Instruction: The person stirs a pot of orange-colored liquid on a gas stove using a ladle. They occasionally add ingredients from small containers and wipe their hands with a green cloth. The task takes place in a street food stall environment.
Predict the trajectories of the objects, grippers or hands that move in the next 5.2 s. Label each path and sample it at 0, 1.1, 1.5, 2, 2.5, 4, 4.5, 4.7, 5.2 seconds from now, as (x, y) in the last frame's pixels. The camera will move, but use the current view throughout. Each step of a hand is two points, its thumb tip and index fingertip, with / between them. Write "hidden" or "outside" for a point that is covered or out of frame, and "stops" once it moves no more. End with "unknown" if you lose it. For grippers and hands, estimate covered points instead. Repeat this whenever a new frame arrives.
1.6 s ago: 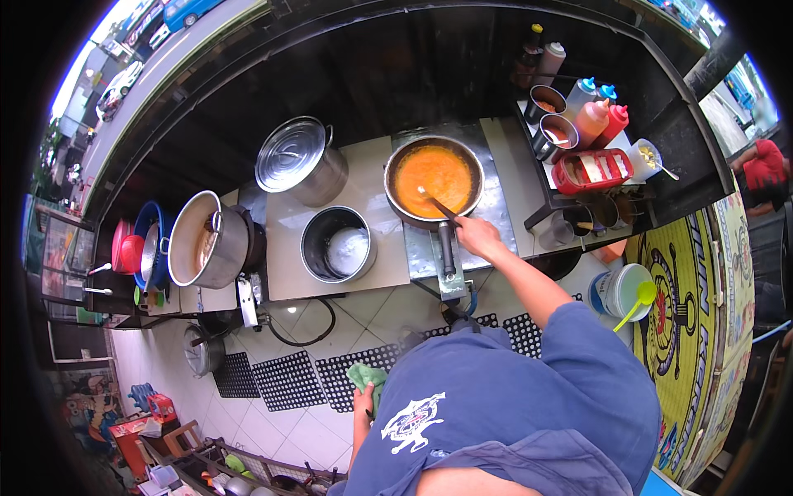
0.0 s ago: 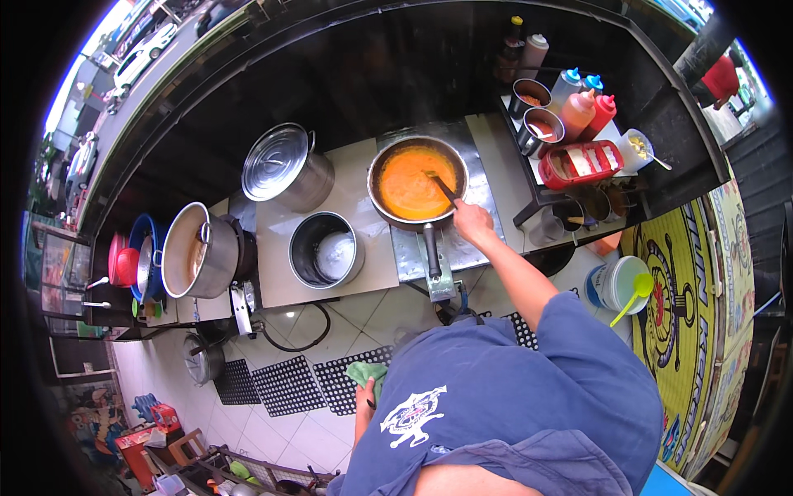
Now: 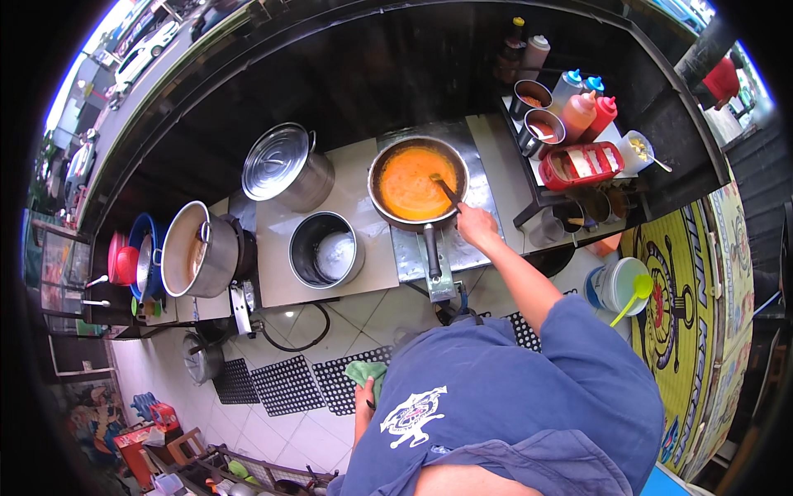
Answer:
wooden spatula: (447, 191) (451, 192) (427, 177) (438, 189) (436, 202) stops
green cloth: (367, 374) (369, 365) (369, 361) (362, 360) (364, 331) (480, 463) (452, 482) (436, 487) (447, 443)
left hand: (371, 377)/(368, 376) (372, 369)/(369, 368) (372, 363)/(368, 362) (374, 362)/(372, 361) (361, 344)/(361, 342) outside/(462, 490) outside outside (385, 479)/(387, 478)
right hand: (457, 217)/(458, 210) (460, 216)/(461, 210) (440, 203)/(441, 198) (443, 219)/(446, 207) (471, 311)/(472, 296) (494, 442)/(500, 434) (487, 463)/(492, 456) (482, 464)/(486, 460) (503, 452)/(501, 445)

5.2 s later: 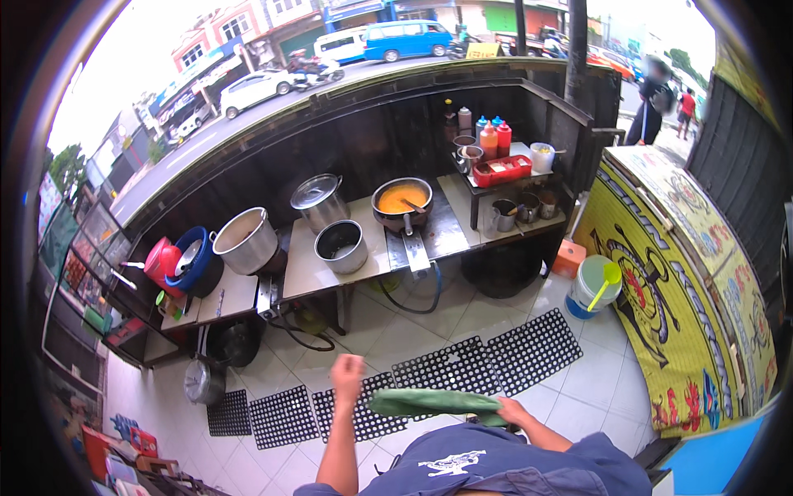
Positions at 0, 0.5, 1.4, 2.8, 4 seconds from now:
green cloth: (434, 403) (580, 424) (457, 372) (366, 338) (338, 324)
left hand: (358, 362)/(361, 366) (477, 438)/(478, 436) (442, 388)/(436, 365) (358, 356)/(357, 358) (345, 330)/(344, 331)
right hand: (497, 411)/(494, 406) (574, 411)/(577, 407) (449, 371)/(447, 362) (433, 215)/(437, 212) (414, 199)/(417, 201)

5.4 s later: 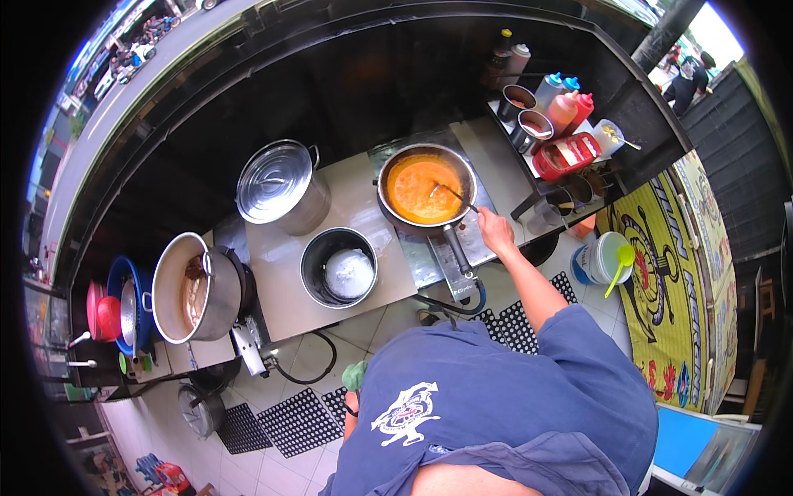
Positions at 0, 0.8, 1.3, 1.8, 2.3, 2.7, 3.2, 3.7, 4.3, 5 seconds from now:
wooden spatula: (455, 195) (450, 213) (456, 199) (457, 205) (431, 214) (443, 192) (450, 190) (434, 210) (451, 185) (458, 206)
left hand: (360, 389)/(357, 385) (359, 362)/(356, 359) (358, 359)/(355, 356) (359, 367)/(355, 365) (358, 386)/(355, 384) (358, 390)/(355, 388) (360, 393)/(356, 392) (362, 393)/(358, 392) (361, 388)/(358, 386) (359, 388)/(355, 385)
right hand: (479, 215)/(479, 211) (471, 230)/(469, 228) (467, 222)/(466, 220) (472, 223)/(472, 222) (459, 231)/(458, 226) (460, 209)/(460, 206) (473, 211)/(472, 205) (468, 223)/(464, 218) (470, 210)/(469, 204) (482, 226)/(481, 220)

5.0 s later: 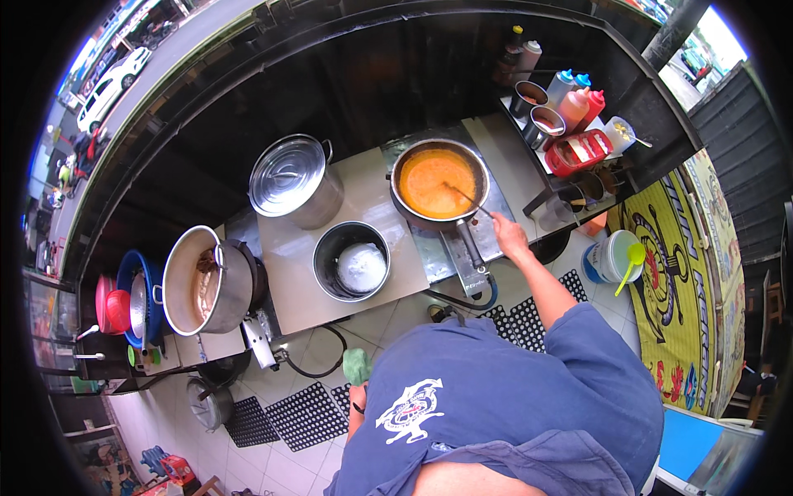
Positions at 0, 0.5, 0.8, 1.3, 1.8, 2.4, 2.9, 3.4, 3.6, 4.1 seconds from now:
wooden spatula: (470, 200) (446, 215) (463, 211) (450, 184) (449, 188) (458, 195) (468, 208) (469, 203) (474, 194) (478, 209)
green cloth: (356, 366) (361, 371) (356, 368) (357, 371) (363, 371) (369, 377) (374, 366) (376, 370) (377, 366) (381, 360)
left hand: (369, 382)/(364, 379) (370, 381)/(367, 379) (368, 382)/(365, 380) (367, 385)/(363, 383) (371, 384)/(366, 383) (377, 390)/(373, 387) (381, 382)/(377, 380) (384, 384)/(380, 382) (386, 382)/(381, 380) (389, 373)/(385, 372)
right hand: (494, 221)/(493, 215) (479, 235)/(476, 229) (489, 227)/(489, 224) (472, 199)/(472, 194) (469, 204)/(468, 198) (485, 215)/(479, 213) (496, 218)/(485, 216) (505, 217)/(494, 216) (519, 215)/(506, 214) (510, 219)/(502, 217)

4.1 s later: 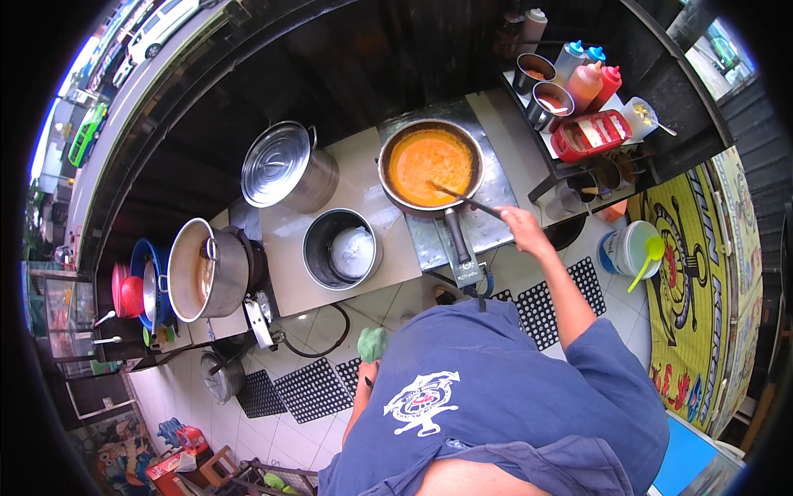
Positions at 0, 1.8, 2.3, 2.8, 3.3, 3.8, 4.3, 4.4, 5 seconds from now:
wooden spatula: (466, 200) (465, 184) (452, 164) (447, 196) (454, 196) stops
green cloth: (372, 345) (377, 341) (386, 350) (411, 367) (506, 366) (559, 375) (635, 337) (644, 333) (636, 330)
left hand: (378, 359)/(376, 356) (395, 355)/(391, 354) (399, 365)/(393, 361) (419, 378)/(415, 375) (510, 383)/(504, 373) (552, 393)/(547, 375) (607, 332)/(601, 325) (605, 331)/(603, 326) (622, 350)/(618, 340)
right hand: (503, 212)/(496, 208) (478, 211)/(479, 199) (467, 195)/(466, 182) (464, 224)/(465, 202) (531, 359)/(513, 355) (589, 367)/(578, 357) (652, 339)/(644, 331) (662, 339)/(655, 331) (655, 307)/(646, 301)

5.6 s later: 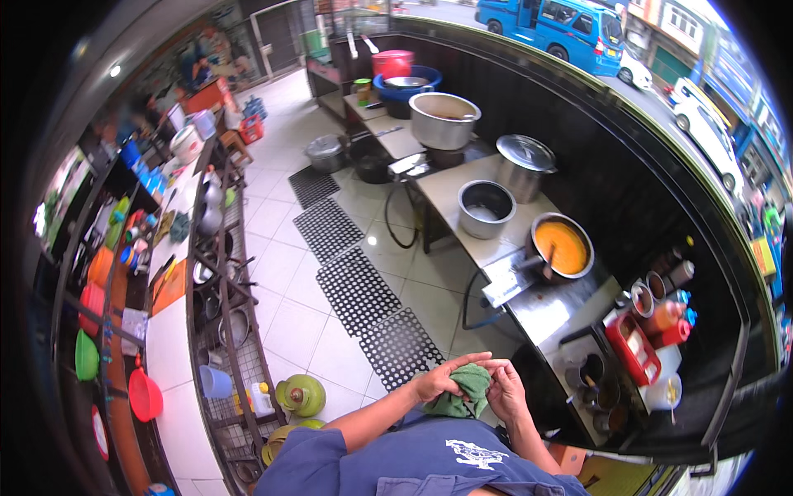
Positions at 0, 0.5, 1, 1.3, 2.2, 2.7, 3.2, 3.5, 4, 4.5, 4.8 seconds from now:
wooden spatula: (550, 259) (550, 259) (550, 259) (550, 259) (556, 254) (564, 253) (565, 245) (557, 258) (568, 255) (561, 261) (561, 261)
green cloth: (463, 391) (418, 325) (437, 290) (441, 278) (378, 299) (388, 302) (387, 303) (390, 310) (409, 293) (482, 246) (465, 256)
left hand: (458, 394)/(489, 356) (414, 326)/(443, 292) (434, 298)/(453, 269) (420, 280)/(437, 260) (363, 308)/(369, 302) (373, 312)/(380, 306) (380, 308)/(385, 303) (379, 320)/(383, 313) (412, 296)/(421, 277) (474, 241)/(499, 232) (477, 250)/(499, 240)
right hand: (502, 367)/(494, 367) (451, 302)/(446, 304) (453, 275)/(450, 277) (505, 264)/(508, 263) (565, 266)/(565, 263) (569, 269)/(570, 266) (567, 263)/(570, 263) (571, 267)/(571, 265) (572, 261)/(572, 259) (576, 271)/(576, 268) (576, 272)/(577, 269)

